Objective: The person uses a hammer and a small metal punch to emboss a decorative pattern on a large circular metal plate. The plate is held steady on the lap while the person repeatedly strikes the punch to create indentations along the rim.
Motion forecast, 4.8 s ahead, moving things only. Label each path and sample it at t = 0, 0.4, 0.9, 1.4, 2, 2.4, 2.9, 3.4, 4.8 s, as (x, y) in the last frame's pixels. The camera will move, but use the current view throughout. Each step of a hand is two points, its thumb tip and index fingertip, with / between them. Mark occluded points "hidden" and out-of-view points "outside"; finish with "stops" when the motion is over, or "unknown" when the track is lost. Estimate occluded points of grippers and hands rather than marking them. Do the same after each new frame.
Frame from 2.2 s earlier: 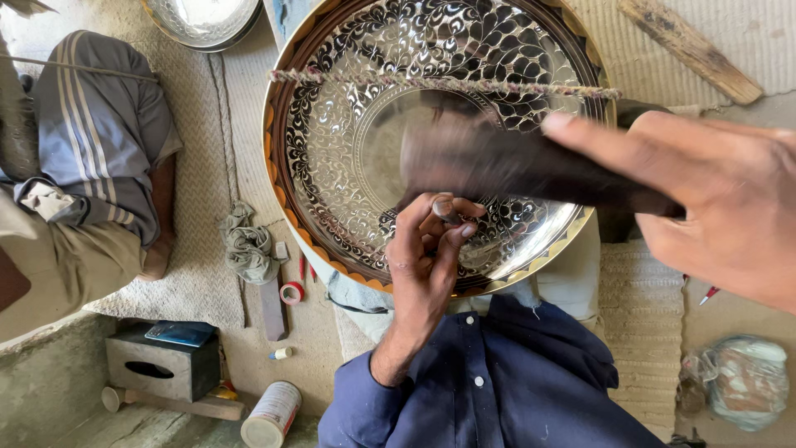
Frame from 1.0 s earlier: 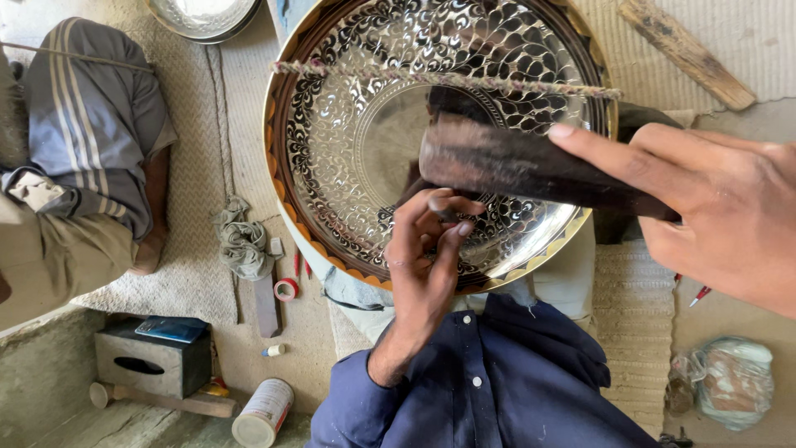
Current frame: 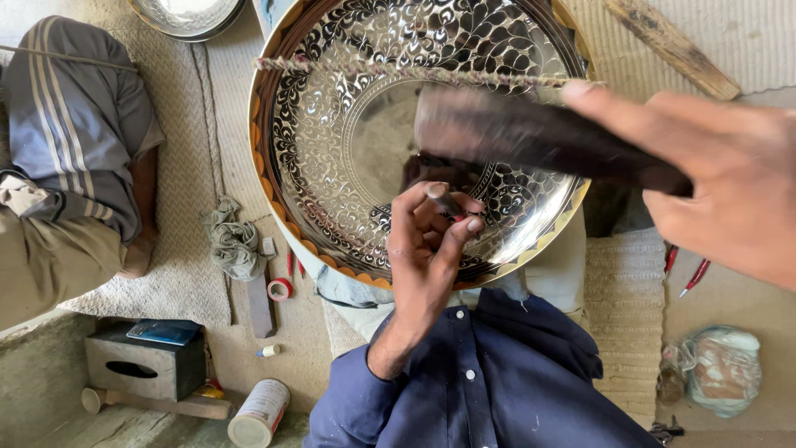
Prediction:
dark wooden mallet stick: (557, 141) (548, 139) (549, 147) (550, 125) (555, 128) (558, 159) (708, 240) (711, 219) (663, 89)
small metal punch with red tip: (448, 205) (453, 203) (456, 203) (459, 201) (464, 202) (436, 206) (395, 195) (438, 309) (389, 243)
left hand: (470, 219)/(442, 184) (473, 218)/(450, 187) (472, 218)/(452, 185) (474, 215)/(455, 179) (478, 217)/(459, 180) (459, 219)/(433, 184) (417, 213)/(390, 173) (424, 300)/(444, 308) (404, 236)/(375, 231)
right hand: (659, 180)/(580, 105) (649, 187)/(566, 106) (659, 180)/(561, 108) (650, 182)/(566, 86) (654, 178)/(575, 90) (634, 201)/(576, 111) (586, 247)/(653, 219) (614, 229)/(676, 189) (613, 150)/(665, 125)

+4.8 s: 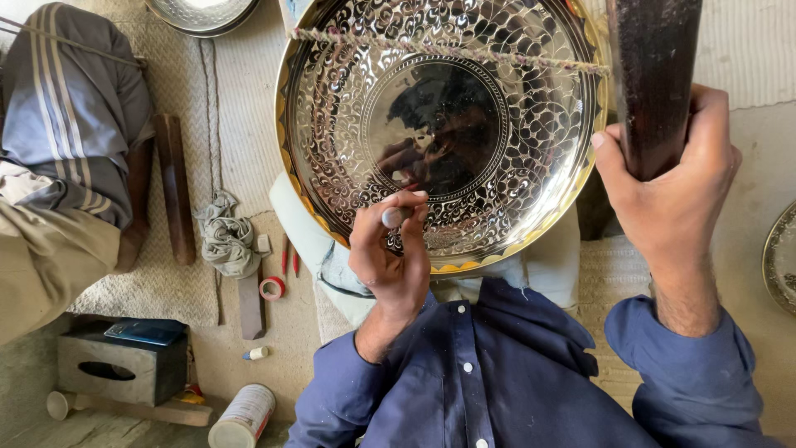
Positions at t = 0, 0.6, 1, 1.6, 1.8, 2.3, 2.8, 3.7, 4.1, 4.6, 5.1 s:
dark wooden mallet stick: (654, 81) (640, 96) (687, 90) (678, 70) (675, 71) (658, 106) (672, 90) (681, 183) (665, 138) (659, 214) (678, 195)
small metal punch with red tip: (400, 214) (311, 214) (249, 247) (310, 235) (371, 229) (334, 198) (377, 192) (400, 162) (386, 177) (428, 171) (433, 195)
left hand: (414, 211)/(390, 199) (330, 198)/(282, 209) (267, 232)/(217, 245) (338, 221)/(280, 236) (399, 217)/(352, 216) (356, 171)/(320, 169) (388, 194)/(371, 182) (412, 184)/(397, 140) (386, 171)/(387, 158) (426, 194)/(434, 153) (428, 207)/(444, 181)
right hand: (610, 137)/(657, 113) (574, 183)/(619, 183) (602, 163)/(654, 145) (616, 131)/(667, 118) (619, 138)/(663, 121) (576, 193)/(617, 186) (588, 168)/(637, 158) (593, 226)/(627, 210) (569, 194)/(609, 185) (565, 242)/(594, 243) (590, 253)/(651, 233)

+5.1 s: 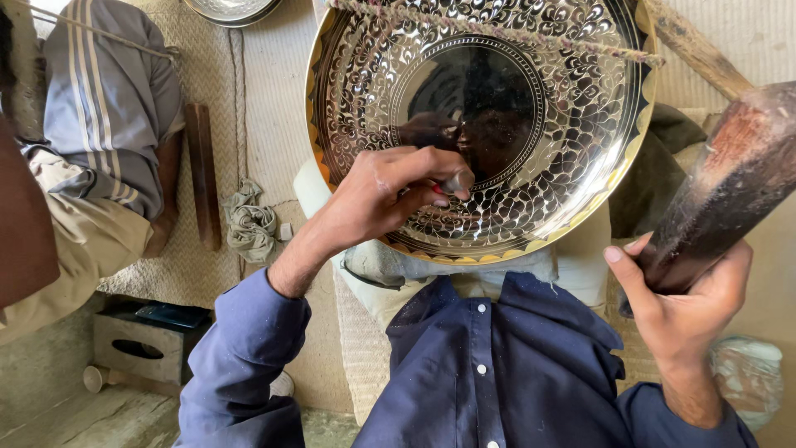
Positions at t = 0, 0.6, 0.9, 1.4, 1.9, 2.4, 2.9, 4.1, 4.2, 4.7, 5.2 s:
dark wooden mallet stick: (721, 193) (725, 252) (657, 173) (718, 205) (566, 176) (601, 167) (564, 194) (704, 219) (711, 246) (564, 173) (566, 181)
small metal punch with red tip: (451, 184) (459, 177) (463, 178) (464, 178) (462, 174) (464, 175) (461, 182) (458, 165) (457, 164) (457, 167) (464, 174)
left hand: (446, 197)/(463, 169) (436, 191)/(468, 157) (436, 191)/(472, 163) (444, 192)/(474, 165) (441, 186)/(470, 157) (443, 189)/(470, 155) (450, 195)/(474, 163) (446, 184)/(467, 149) (439, 182)/(465, 150) (448, 179)/(474, 149) (448, 182)/(481, 157)
right hand: (618, 253)/(687, 234) (628, 254)/(774, 208) (603, 242)/(655, 185) (611, 236)/(684, 196) (610, 228)/(604, 168) (604, 234)/(641, 155) (620, 227)/(601, 170) (623, 244)/(727, 209) (631, 233)/(707, 210) (599, 231)/(614, 164) (629, 223)/(635, 181)

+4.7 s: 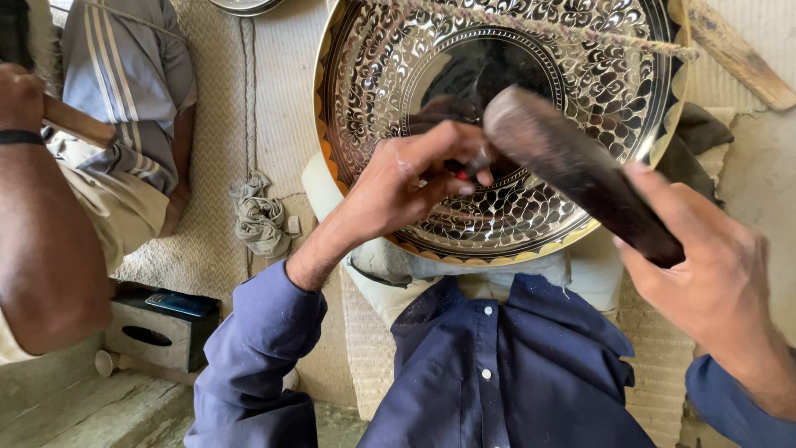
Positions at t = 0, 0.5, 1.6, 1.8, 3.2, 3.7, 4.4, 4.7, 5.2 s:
dark wooden mallet stick: (585, 174) (585, 183) (640, 168) (665, 152) (765, 231) (665, 182) (649, 184) (724, 164) (647, 186)
small metal punch with red tip: (474, 165) (480, 174) (490, 173) (491, 171) (525, 186) stops
left hand: (463, 178)/(492, 148) (463, 181)/(499, 156) (479, 189)/(499, 148) (476, 189)/(498, 148) (509, 205)/(534, 164) (511, 205)/(538, 164) (509, 212)/(546, 167) stops
right hand: (618, 235)/(638, 167) (651, 228)/(660, 185) (647, 227)/(684, 144) (640, 230)/(702, 141) (678, 267)/(774, 245) (657, 241)/(712, 199) (663, 244)/(723, 177) (667, 226)/(722, 179) (684, 228)/(729, 161)

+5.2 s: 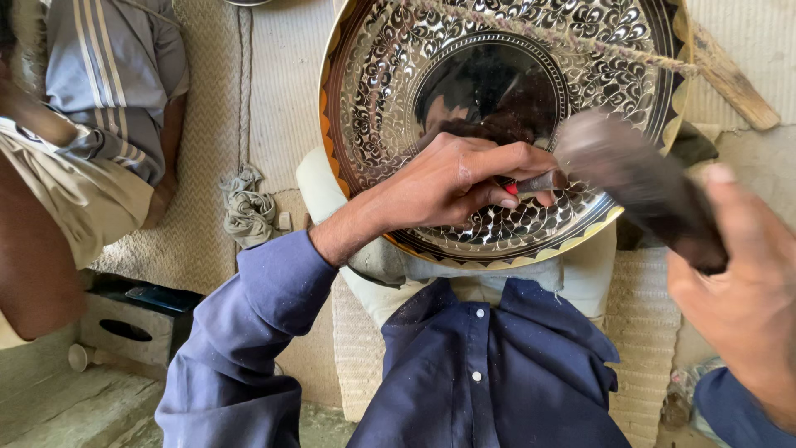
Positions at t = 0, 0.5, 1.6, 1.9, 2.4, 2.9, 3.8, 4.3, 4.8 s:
dark wooden mallet stick: (644, 189) (761, 175) (687, 172) (623, 185) (681, 176) (640, 193) (746, 184) (613, 187) (648, 164)
small metal punch with red tip: (536, 184) (536, 168) (528, 177) (527, 180) (527, 182) (528, 187) (526, 164) (517, 175) (469, 146)
left hand: (515, 205)/(556, 164) (515, 183)/(549, 143) (507, 198)/(541, 164) (504, 199)/(539, 162) (501, 201)/(538, 167) (505, 209)/(543, 168) (507, 185)/(536, 141) (507, 191)/(532, 159) (478, 175)/(474, 128)
right hand: (677, 231)/(723, 167) (674, 236)/(707, 215) (656, 227)/(712, 177) (653, 233)/(694, 172) (661, 234)/(706, 194) (675, 236)/(712, 178) (669, 243)/(697, 230) (675, 239)/(683, 202) (679, 211)/(713, 149)

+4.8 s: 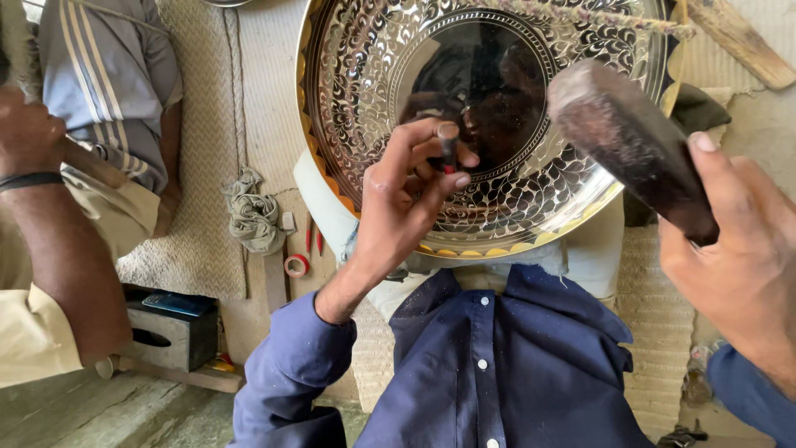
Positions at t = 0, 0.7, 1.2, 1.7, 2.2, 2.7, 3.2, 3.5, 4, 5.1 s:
dark wooden mallet stick: (634, 149) (742, 214) (619, 149) (589, 160) (604, 156) (593, 159) (611, 156) (705, 128) (598, 160) (596, 135)
small metal punch with red tip: (448, 147) (481, 168) (483, 168) (480, 170) (483, 172) (483, 174) (483, 177) (475, 165) (434, 148) (462, 170)
left hand: (461, 175)/(450, 129) (470, 189)/(489, 150) (472, 189)/(492, 151) (470, 189)/(492, 146) (468, 190)/(493, 151) (472, 194)/(491, 153) (472, 195)/(488, 155) (467, 184)/(486, 144) (449, 177)/(437, 128) (446, 191)/(468, 149)
right hand: (672, 196)/(698, 131) (680, 215)/(718, 206) (652, 212)/(661, 142) (647, 217)/(641, 139) (644, 219)/(671, 137) (658, 212)/(643, 143) (655, 214)/(669, 138) (662, 210)/(698, 161) (666, 205)/(655, 134) (637, 207)/(651, 113)

